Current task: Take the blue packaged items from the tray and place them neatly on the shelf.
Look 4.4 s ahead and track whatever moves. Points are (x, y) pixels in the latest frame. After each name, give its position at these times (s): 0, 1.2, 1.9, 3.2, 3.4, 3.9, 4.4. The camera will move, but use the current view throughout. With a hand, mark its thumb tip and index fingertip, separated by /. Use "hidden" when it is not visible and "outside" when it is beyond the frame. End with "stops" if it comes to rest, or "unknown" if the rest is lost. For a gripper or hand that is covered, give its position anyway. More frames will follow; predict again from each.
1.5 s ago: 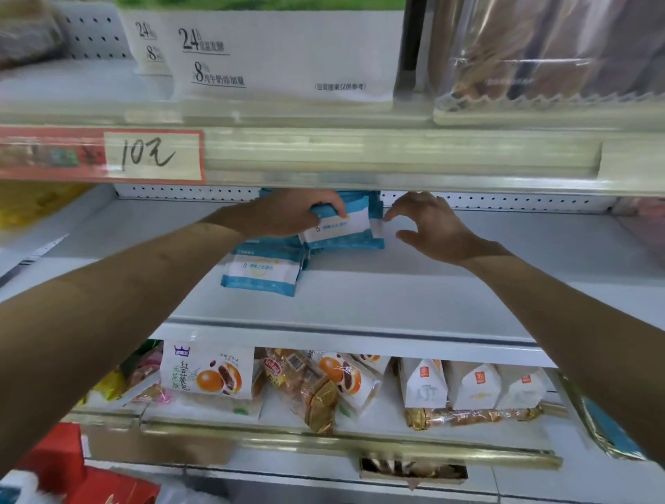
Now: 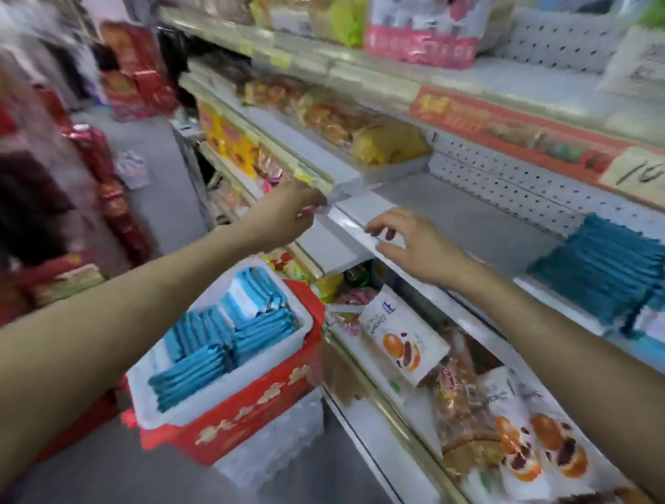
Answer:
blue and white wipes packet: (244, 296) (217, 298) (281, 269) (338, 259) (393, 255) (631, 300) outside
blue and white wipes packet: hidden hidden (250, 297) (279, 243) (333, 233) (514, 253) (569, 269)
left hand: (303, 217)/(318, 208) (120, 311)/(137, 299) (239, 297)/(259, 284) (269, 240)/(295, 243) (323, 228)/(354, 226) (500, 240)/(536, 240) (544, 257)/(586, 264)
right hand: (378, 246)/(369, 234) (232, 297)/(222, 293) (302, 276)/(287, 268) (362, 261)/(340, 258) (420, 259)/(392, 254) (648, 306)/(611, 296) outside

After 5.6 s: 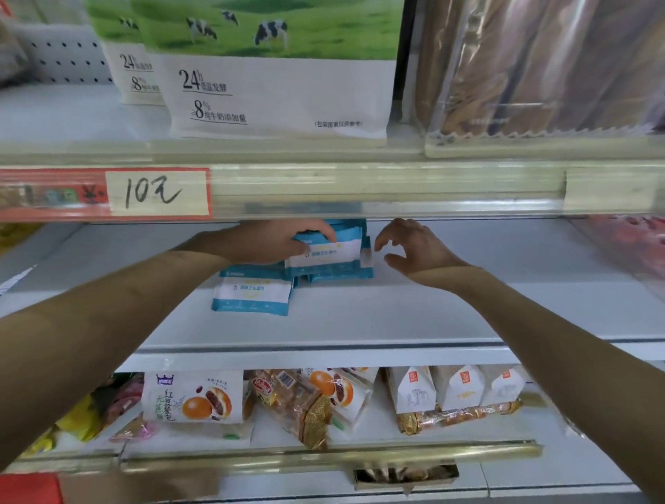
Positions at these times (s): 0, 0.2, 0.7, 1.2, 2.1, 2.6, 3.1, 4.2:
blue and white wipes packet: (324, 251) (341, 262) (334, 266) (328, 264) stops
left hand: (308, 245)/(333, 244) (326, 260)/(351, 252) (318, 259)/(343, 257) (294, 249)/(318, 238) outside outside outside outside
right hand: (391, 258)/(379, 251) (405, 263)/(396, 256) (418, 266)/(409, 259) (377, 264)/(364, 258) outside outside outside (16, 445)/outside

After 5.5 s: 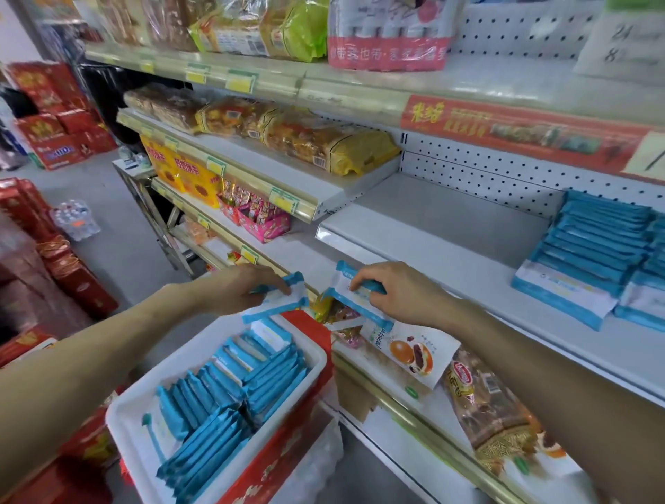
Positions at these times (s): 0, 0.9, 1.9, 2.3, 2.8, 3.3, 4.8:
blue and white wipes packet: (359, 296) (656, 288) outside outside hidden hidden hidden
blue and white wipes packet: (276, 297) (526, 253) (600, 268) outside outside outside hidden
left hand: (262, 294)/(290, 295) (515, 238)/(556, 246) (582, 252)/(635, 266) (657, 286)/outside outside outside (120, 394)/(138, 377)
right hand: (375, 293)/(353, 289) outside/(641, 282) outside outside outside outside (257, 363)/(245, 361)

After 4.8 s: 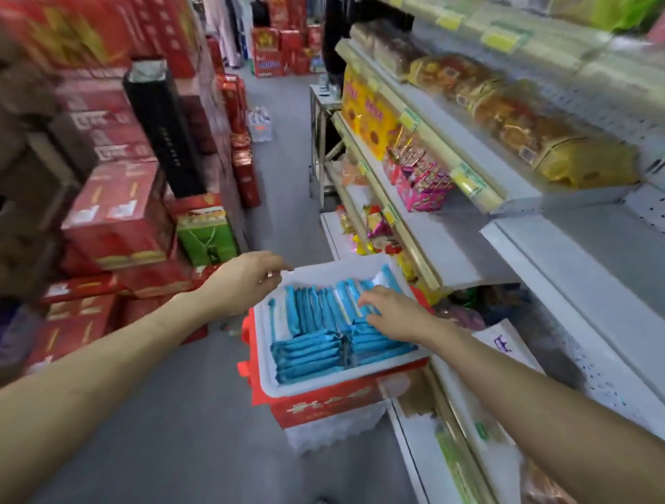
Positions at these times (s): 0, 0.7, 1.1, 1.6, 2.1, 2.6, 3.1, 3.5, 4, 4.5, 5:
blue and white wipes packet: hidden (376, 320) (377, 318) (380, 290) (399, 298) (401, 303) (406, 315) (425, 313) (603, 336) outside outside
blue and white wipes packet: hidden hidden hidden hidden hidden hidden (304, 342) (323, 307) (481, 282) outside outside
left hand: (278, 277)/(290, 271) (253, 286)/(267, 281) (266, 288)/(280, 282) (288, 301)/(302, 295) (306, 335)/(316, 327) (304, 350)/(333, 326) (311, 344)/(314, 342) (322, 299)/(343, 300) (472, 275)/(516, 275) outside outside
right hand: (372, 314)/(361, 306) (380, 315)/(378, 312) (381, 323)/(377, 316) (395, 286)/(390, 292) (409, 296)/(399, 297) (410, 304)/(400, 304) (413, 312)/(402, 310) (437, 320)/(420, 309) (617, 349)/(589, 332) outside outside

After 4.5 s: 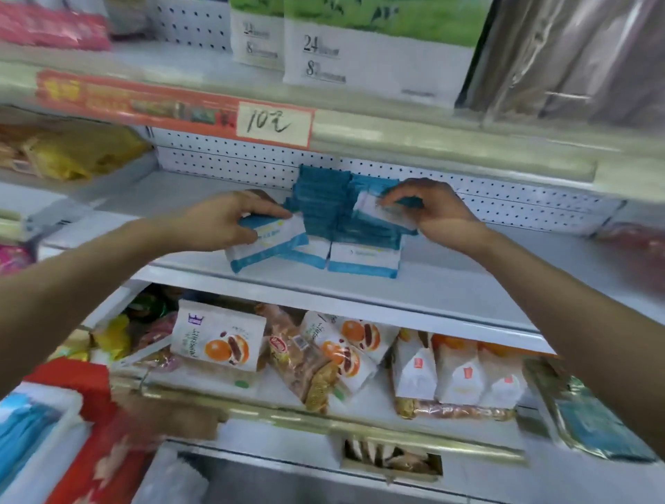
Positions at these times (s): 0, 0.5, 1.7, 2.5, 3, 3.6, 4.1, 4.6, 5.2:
blue and white wipes packet: (386, 211) (439, 211) (431, 199) (454, 198) (454, 198) (454, 198) hidden hidden hidden
blue and white wipes packet: (267, 240) (327, 234) (408, 215) (431, 215) (463, 224) (461, 210) (436, 202) (437, 202) (424, 201)
left hand: (253, 234)/(290, 215) (281, 226)/(308, 212) (345, 208)/(368, 191) (386, 207)/(407, 196) (426, 218)/(433, 206) (334, 218)/(343, 205) (283, 220)/(291, 209) (288, 228)/(297, 219) (77, 296)/(92, 278)
right hand: (406, 212)/(384, 207) (462, 203)/(433, 207) (444, 210)/(422, 201) (459, 202)/(442, 198) (452, 225)/(443, 223) (466, 207)/(453, 210) (444, 201)/(428, 200) (447, 204)/(432, 194) (224, 211)/(212, 215)

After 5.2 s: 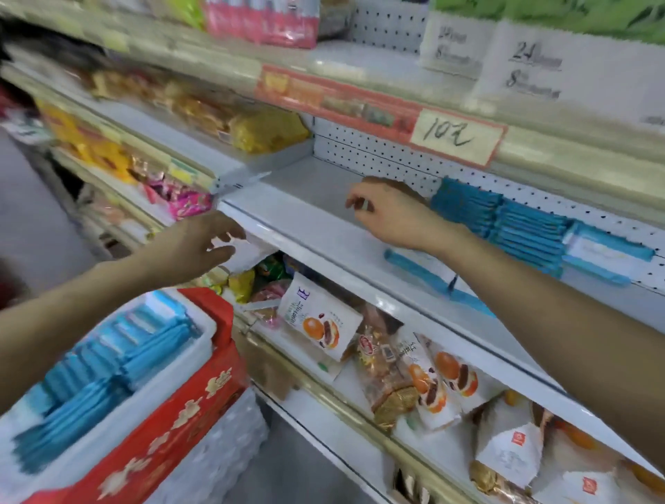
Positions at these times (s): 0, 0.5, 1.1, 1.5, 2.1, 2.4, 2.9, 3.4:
blue and white wipes packet: hidden hidden (150, 359) (155, 363) (136, 345) (115, 308) (132, 304) (170, 265)
blue and white wipes packet: hidden hidden (62, 434) (62, 434) (64, 436) (74, 434) (73, 433) (61, 303)
left hand: (231, 249)/(244, 237) outside outside outside (59, 437)/(88, 414) (66, 432)/(101, 416) (67, 436)/(103, 414) (53, 298)/(86, 281)
right hand: (360, 208)/(348, 209) (143, 309)/(131, 311) (156, 344)/(144, 355) (161, 353)/(149, 370) (155, 331)/(134, 351) (136, 303)/(105, 314) (149, 298)/(119, 305) (187, 255)/(157, 269)

